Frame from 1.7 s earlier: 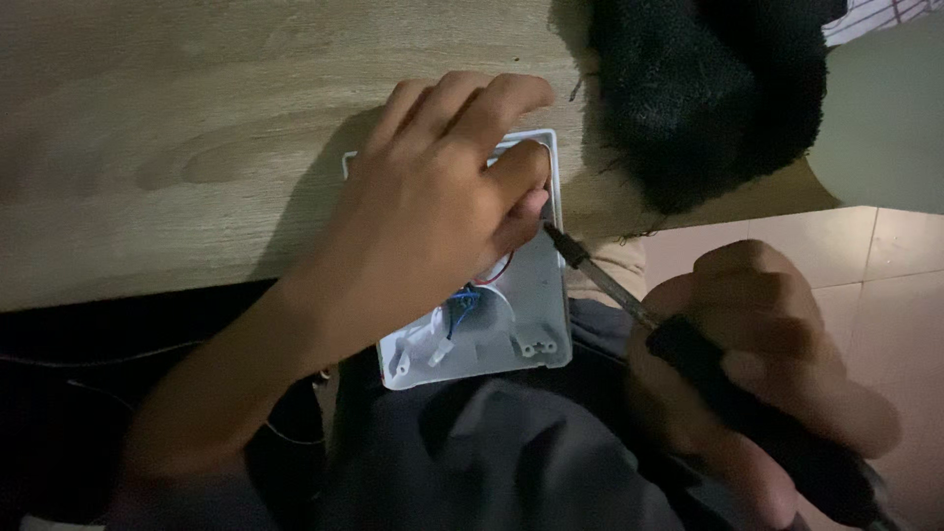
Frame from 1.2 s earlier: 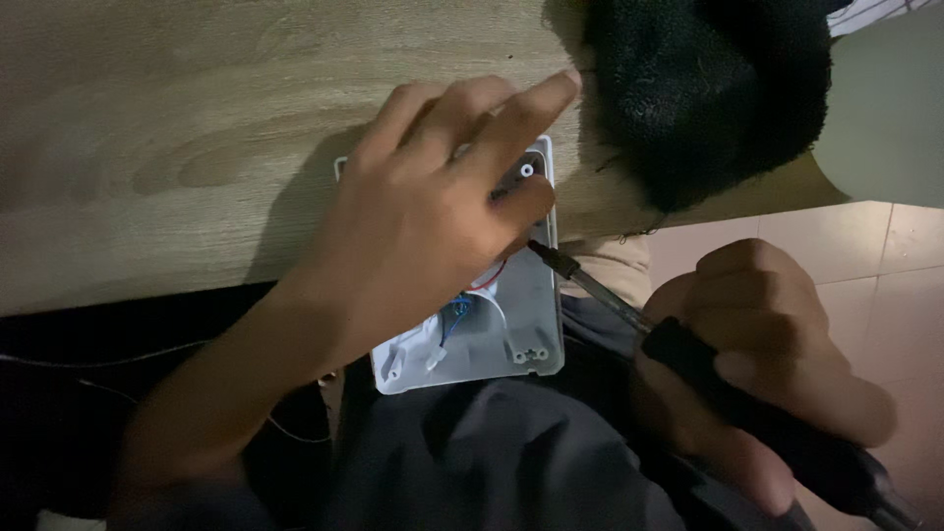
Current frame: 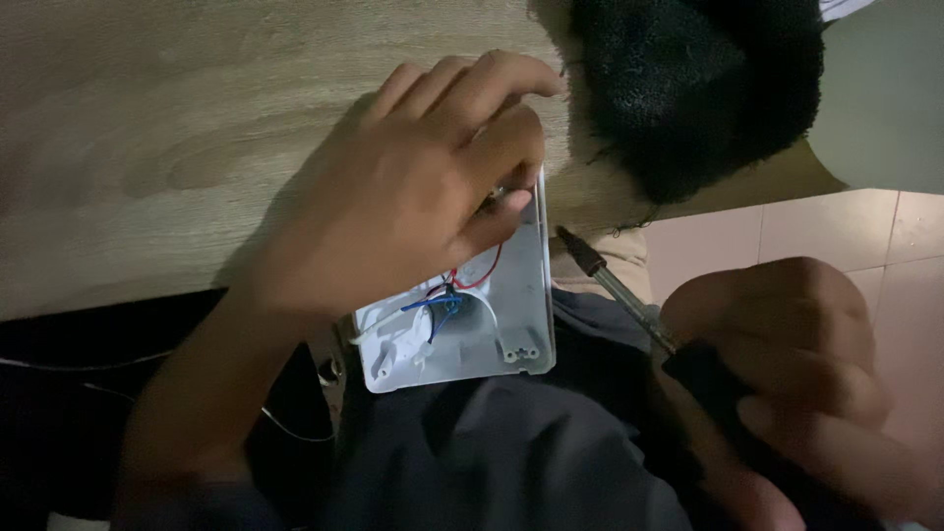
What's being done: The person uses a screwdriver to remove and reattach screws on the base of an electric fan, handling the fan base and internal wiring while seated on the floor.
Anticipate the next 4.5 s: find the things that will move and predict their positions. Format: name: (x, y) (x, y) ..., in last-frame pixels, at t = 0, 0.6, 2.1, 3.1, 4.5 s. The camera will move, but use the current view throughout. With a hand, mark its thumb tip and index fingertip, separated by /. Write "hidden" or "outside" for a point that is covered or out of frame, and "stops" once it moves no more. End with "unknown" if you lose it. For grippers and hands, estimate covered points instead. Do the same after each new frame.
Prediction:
black-handled screwdriver: (705, 378) (657, 379) (604, 381) (601, 362) (643, 99)
left hand: (534, 198)/(506, 169) (517, 201)/(495, 183) (513, 183)/(494, 161) (510, 181)/(495, 154) (536, 198)/(540, 166)
right hand: (754, 513)/(772, 410) outside/(716, 413) outside/(650, 414) (602, 524)/(645, 389) (743, 116)/(799, 37)

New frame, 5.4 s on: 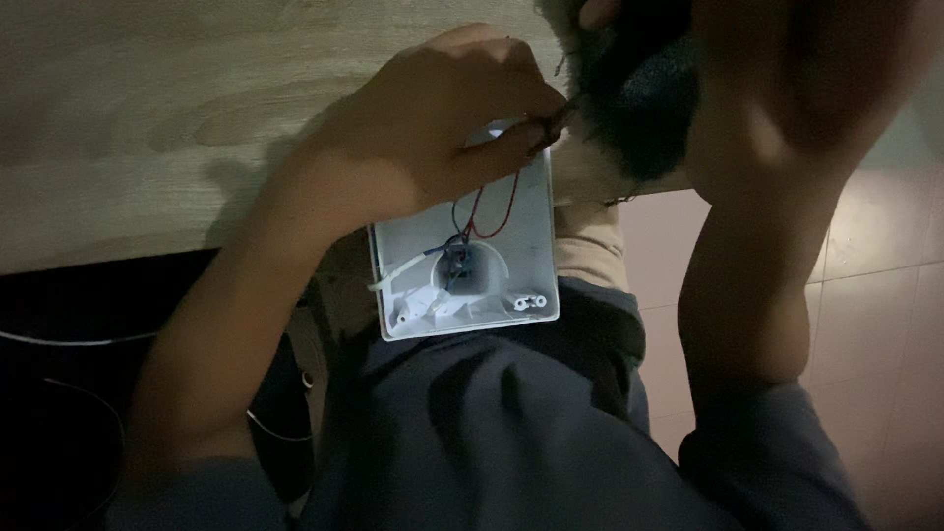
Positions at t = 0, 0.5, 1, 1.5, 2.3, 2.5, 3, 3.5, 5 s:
black-handled screwdriver: (634, 52) (628, 59) (625, 65) (628, 65) (657, 84) (664, 85) (658, 98) (666, 115) (653, 54)
white plastic fan base with wires: (462, 224) (467, 220) (464, 224) (468, 220) (468, 209) (472, 212) (477, 204) stops
left hand: (549, 129)/(560, 111) (518, 161)/(546, 114) (516, 152)/(543, 105) (533, 137)/(547, 107) (531, 139)/(544, 100) (533, 142)/(540, 108) (532, 132)/(549, 104) (546, 132)/(555, 87) (566, 127)/(563, 97)
right hand: (806, 2)/outside (872, 2)/outside (879, 25)/outside (852, 22)/outside (748, 25)/outside (705, 30)/outside (650, 45)/outside (633, 53)/outside (656, 59)/(670, 29)

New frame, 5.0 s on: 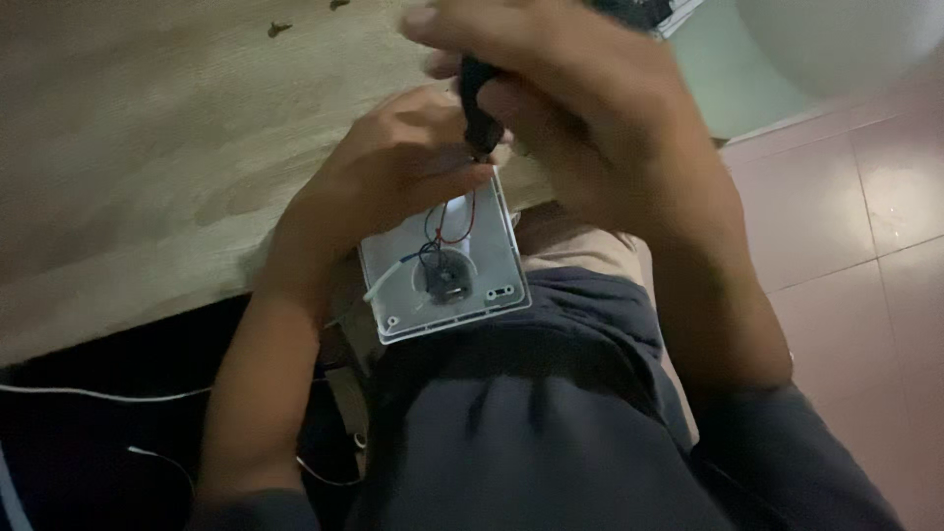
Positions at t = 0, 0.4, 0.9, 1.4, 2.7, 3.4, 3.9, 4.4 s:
black-handled screwdriver: (479, 96) (530, 85) (515, 90) (541, 72) (518, 89) (476, 91) hidden hidden
white plastic fan base with wires: (438, 248) (443, 241) (453, 233) (453, 221) (444, 237) (437, 238) (434, 237) (431, 230)
left hand: (495, 170)/(487, 148) (498, 161)/(498, 138) (509, 154)/(505, 138) (508, 143)/(509, 122) (482, 163)/(469, 130) (475, 148)/(465, 121) (467, 141)/(444, 116) (467, 136)/(452, 120)
right hand: (488, 99)/(478, 77) (531, 46)/(549, 29) (511, 60)/(521, 37) (548, 22)/(549, 22) (587, 13)/(502, 99) (506, 49)/(482, 113) unknown

